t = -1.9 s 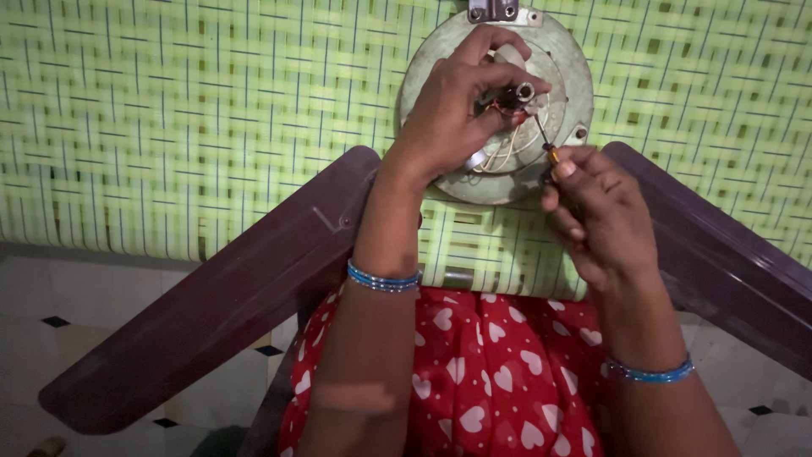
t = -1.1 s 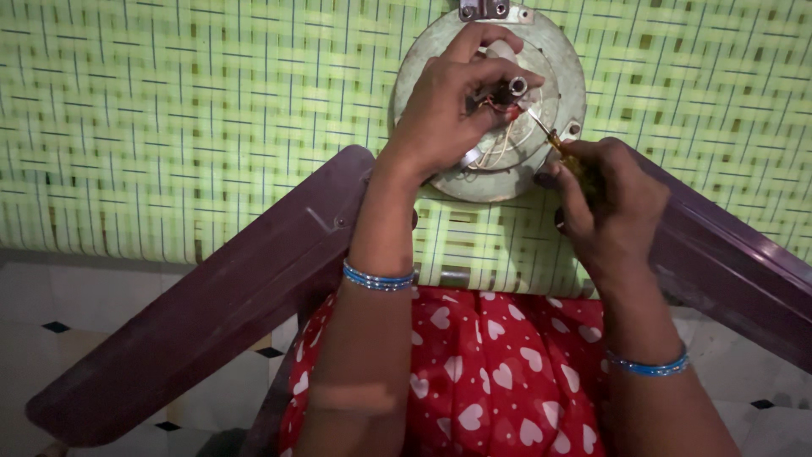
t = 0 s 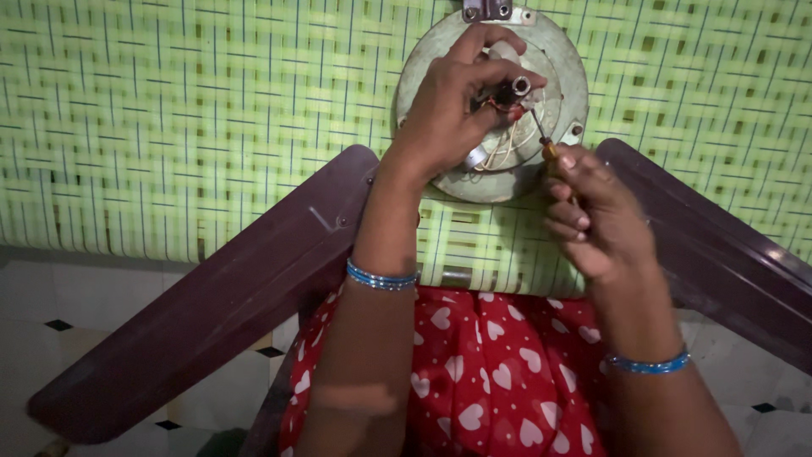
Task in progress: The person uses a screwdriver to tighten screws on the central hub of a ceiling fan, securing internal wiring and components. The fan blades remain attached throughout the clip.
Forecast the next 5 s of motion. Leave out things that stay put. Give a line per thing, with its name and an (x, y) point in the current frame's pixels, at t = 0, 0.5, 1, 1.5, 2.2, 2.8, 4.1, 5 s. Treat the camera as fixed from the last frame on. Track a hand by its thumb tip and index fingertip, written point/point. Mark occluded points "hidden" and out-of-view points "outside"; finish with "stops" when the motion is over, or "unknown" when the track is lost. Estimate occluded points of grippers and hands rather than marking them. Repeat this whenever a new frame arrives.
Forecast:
yellow-handled screwdriver: (549, 150) (578, 134) (577, 143) (571, 144) (558, 149) (565, 148) (551, 153) (558, 154)
left hand: (522, 109)/(543, 79) (509, 106)/(540, 82) (509, 108)/(542, 85) (512, 107)/(543, 83) (520, 111)/(542, 86) (510, 110)/(540, 85) (510, 106)/(541, 86) (503, 113)/(544, 77)
right hand: (565, 163)/(553, 155) (578, 157)/(587, 142) (575, 159)/(584, 147) (582, 170)/(575, 144) (570, 157)/(560, 151) (566, 168)/(573, 145) (547, 165)/(553, 150) (556, 172)/(565, 150)

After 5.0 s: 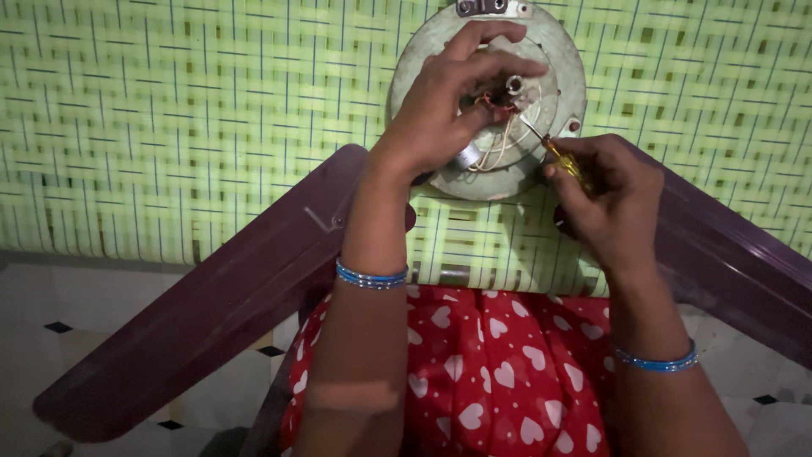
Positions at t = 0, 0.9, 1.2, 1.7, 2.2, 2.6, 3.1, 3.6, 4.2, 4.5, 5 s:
yellow-handled screwdriver: (554, 151) (554, 146) (550, 146) (542, 151) (538, 152) (542, 151) (540, 152) (542, 152) (557, 146) stops
right hand: (552, 169)/(561, 147) (548, 163)/(561, 146) (554, 171)/(554, 146) (540, 169)/(543, 149) (550, 162)/(533, 158) (539, 165)/(546, 145) (532, 166)/(542, 142) (534, 171)/(540, 149) (552, 165)/(563, 142) (547, 163)/(556, 140) (566, 173)/(561, 146)

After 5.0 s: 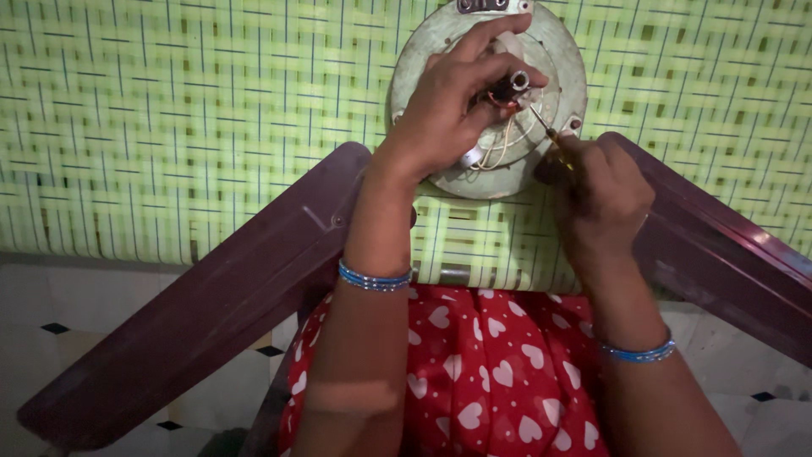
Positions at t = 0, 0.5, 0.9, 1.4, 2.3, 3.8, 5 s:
yellow-handled screwdriver: (556, 140) (548, 142) (556, 141) (547, 145) (552, 144) (579, 131) (529, 169)
left hand: (505, 100)/(537, 78) (503, 101)/(538, 82) (504, 102)/(538, 80) (499, 101)/(537, 82) (509, 112)/(539, 79) (499, 121)/(513, 57) (513, 129)/(516, 53)
right hand: (568, 170)/(564, 144) (549, 155)/(561, 143) (552, 154)/(563, 149) (541, 160)/(549, 146) (546, 160)/(560, 152) (579, 147)/(586, 133) (498, 177)/(507, 180)

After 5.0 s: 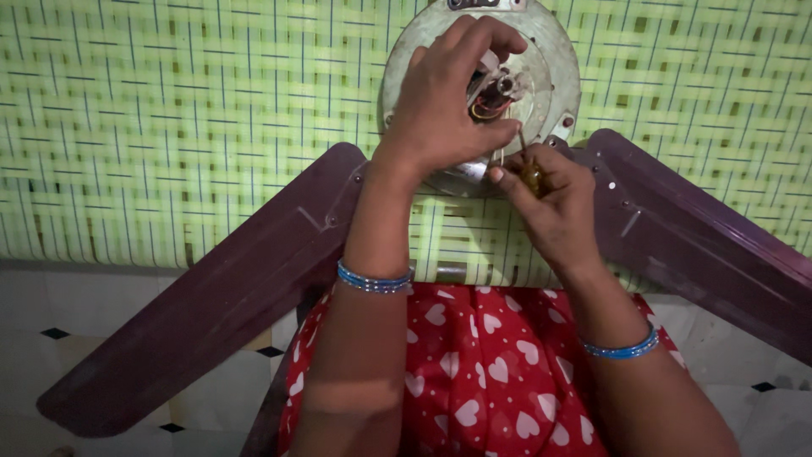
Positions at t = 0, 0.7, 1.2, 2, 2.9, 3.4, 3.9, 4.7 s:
yellow-handled screwdriver: (529, 166) (547, 131) (543, 130) (523, 150) (631, 103) (572, 133) (547, 140) (551, 137)
silver cylindrical capacitor: (469, 171) (461, 172) (456, 171) (462, 173) (532, 160) stops
left hand: (513, 126)/(515, 48) (519, 136)/(521, 62) (509, 130)/(520, 64) (501, 134)/(515, 58) (516, 116)/(522, 64) (526, 87)/(512, 67) (528, 85)/(515, 65) (526, 98)/(518, 59)
right hand: (498, 175)/(507, 178) (512, 137)/(505, 134) (510, 137)/(505, 143) (488, 154)/(488, 161) (605, 121)/(639, 101) (570, 149)/(579, 137) (544, 158)/(557, 138) (545, 157)/(555, 148)

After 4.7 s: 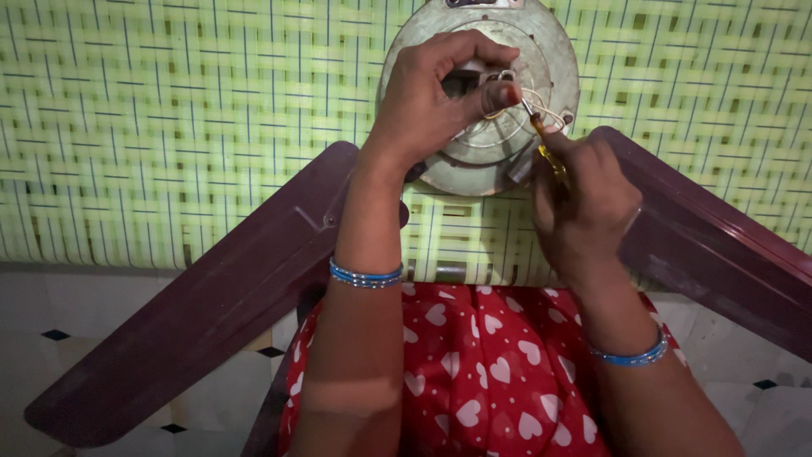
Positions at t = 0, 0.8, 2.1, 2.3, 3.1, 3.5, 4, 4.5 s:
yellow-handled screwdriver: (546, 140) (570, 141) (571, 131) (572, 130) (566, 140) (560, 137) (562, 124) (578, 110)
left hand: (519, 101)/(511, 62) (525, 94)/(507, 39) (516, 38)/(484, 28) (514, 43)/(490, 14) (502, 42)/(521, 39) (496, 40)/(521, 36) (498, 43)/(507, 56) (503, 47)/(513, 50)
right hand: (540, 160)/(549, 150) (569, 148)/(574, 132) (579, 145)/(583, 131) (578, 144)/(581, 129) (583, 157)/(578, 141) (562, 156)/(564, 130) (555, 134)/(565, 119) (591, 136)/(603, 119)

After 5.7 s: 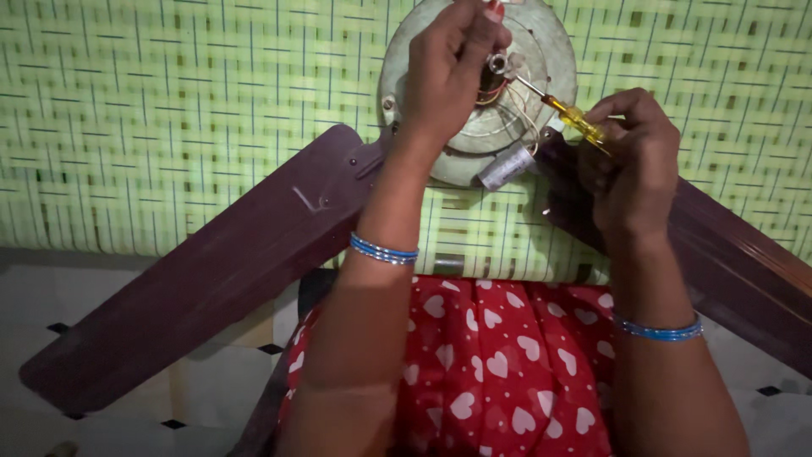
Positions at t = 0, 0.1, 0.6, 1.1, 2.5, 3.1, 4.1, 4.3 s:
left hand: (492, 19)/(501, 19) (493, 14)/(500, 21) (496, 9)/(506, 11) (495, 13)/(506, 21) (500, 12)/(510, 28) (502, 22)/(508, 13) (511, 33)/(490, 44) (508, 37)/(493, 45)
right hand: (617, 127)/(598, 126) (612, 127)/(600, 121) (591, 118)/(594, 125) (577, 133)/(604, 128) (580, 124)/(579, 132) (593, 125)/(598, 109) (604, 117)/(596, 108) (600, 116)/(593, 110)

